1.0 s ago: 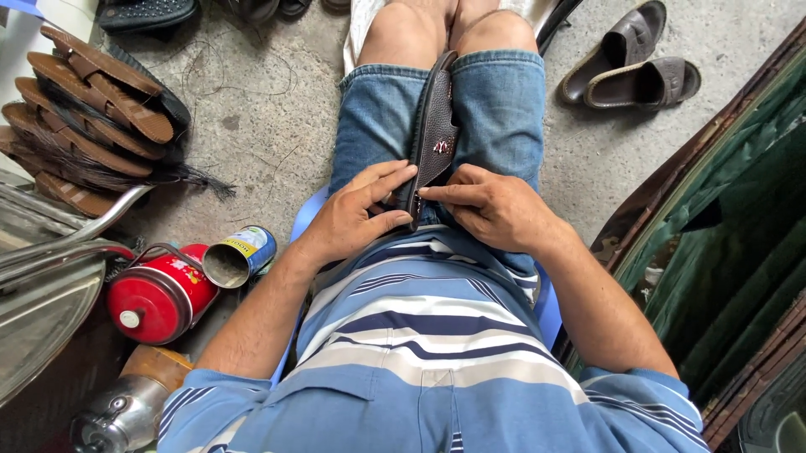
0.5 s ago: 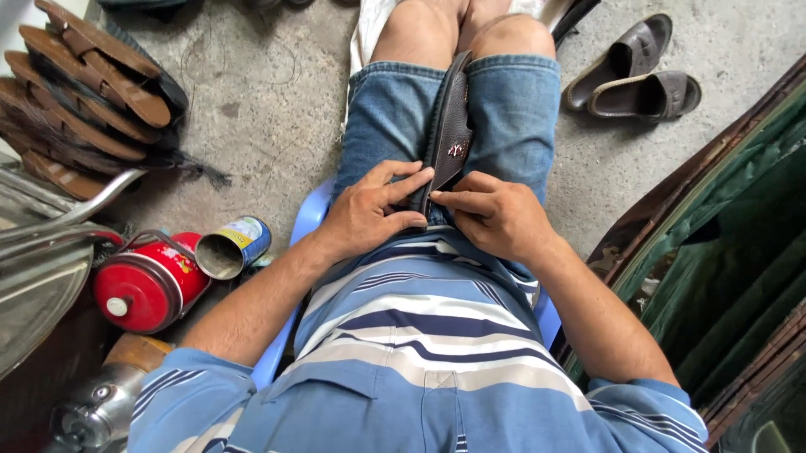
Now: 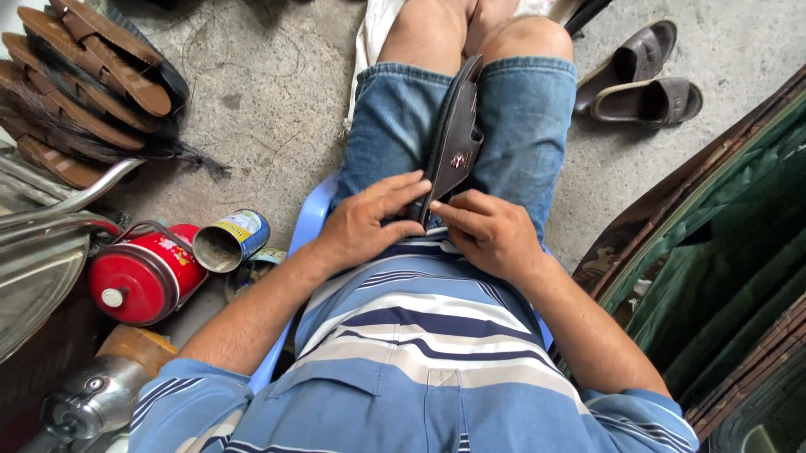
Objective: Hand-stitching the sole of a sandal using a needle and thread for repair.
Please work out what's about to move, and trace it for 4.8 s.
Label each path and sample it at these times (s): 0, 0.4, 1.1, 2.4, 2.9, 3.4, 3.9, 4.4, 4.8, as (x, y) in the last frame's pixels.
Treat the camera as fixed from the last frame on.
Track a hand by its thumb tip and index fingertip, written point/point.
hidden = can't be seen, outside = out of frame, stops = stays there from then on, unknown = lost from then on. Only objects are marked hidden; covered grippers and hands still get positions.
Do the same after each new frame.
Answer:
dark brown slide sandal with metal emblem: (455, 142) (445, 143) (437, 147) (452, 146) (449, 152) (445, 151) (444, 141) stops
stitching awl needle: (436, 208) (426, 205) (415, 211) (436, 216) (439, 206) (442, 195) (436, 189) (453, 202) (437, 196)
left hand: (423, 229)/(427, 182) (370, 227)/(373, 222) (385, 221)/(414, 195) (417, 223)/(421, 222) (401, 220)/(412, 204) (351, 236)/(366, 250) (399, 209)/(406, 180) (325, 153)/(331, 161) (416, 226)/(418, 184)
right hand: (452, 223)/(435, 212) (442, 217)/(425, 205) (432, 230)/(409, 209) (434, 218)/(440, 215) (726, 147)/(740, 127) (441, 202)/(440, 195) (432, 200)/(435, 193) (471, 226)/(459, 199) (462, 211)/(434, 193)

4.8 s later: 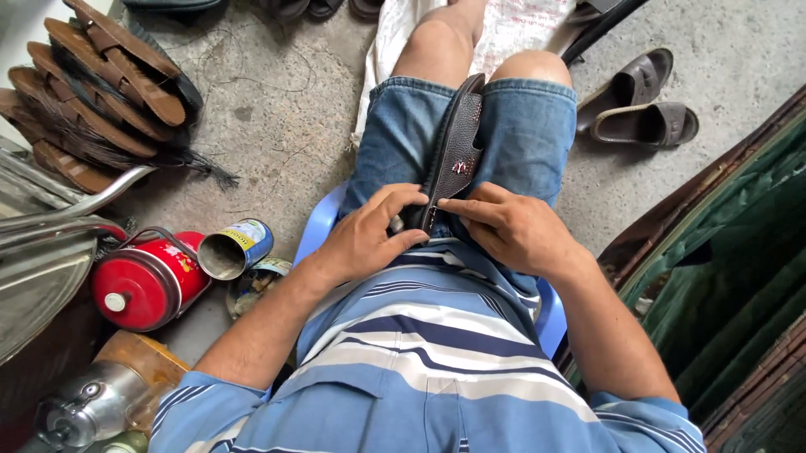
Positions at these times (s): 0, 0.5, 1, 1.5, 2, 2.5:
stitching awl needle: (443, 206) (441, 205) (442, 205) (443, 214) (435, 208) (463, 211)
left hand: (423, 236)/(425, 194) (422, 230)/(433, 172) (429, 230)/(440, 174) (399, 230)/(403, 222) (415, 211)/(419, 194) (405, 219)/(448, 202)
right hand: (467, 221)/(441, 204) (467, 222)/(440, 206) (460, 217)/(442, 205) (457, 228)/(447, 219) (450, 224)/(442, 209) (502, 245)/(471, 214)

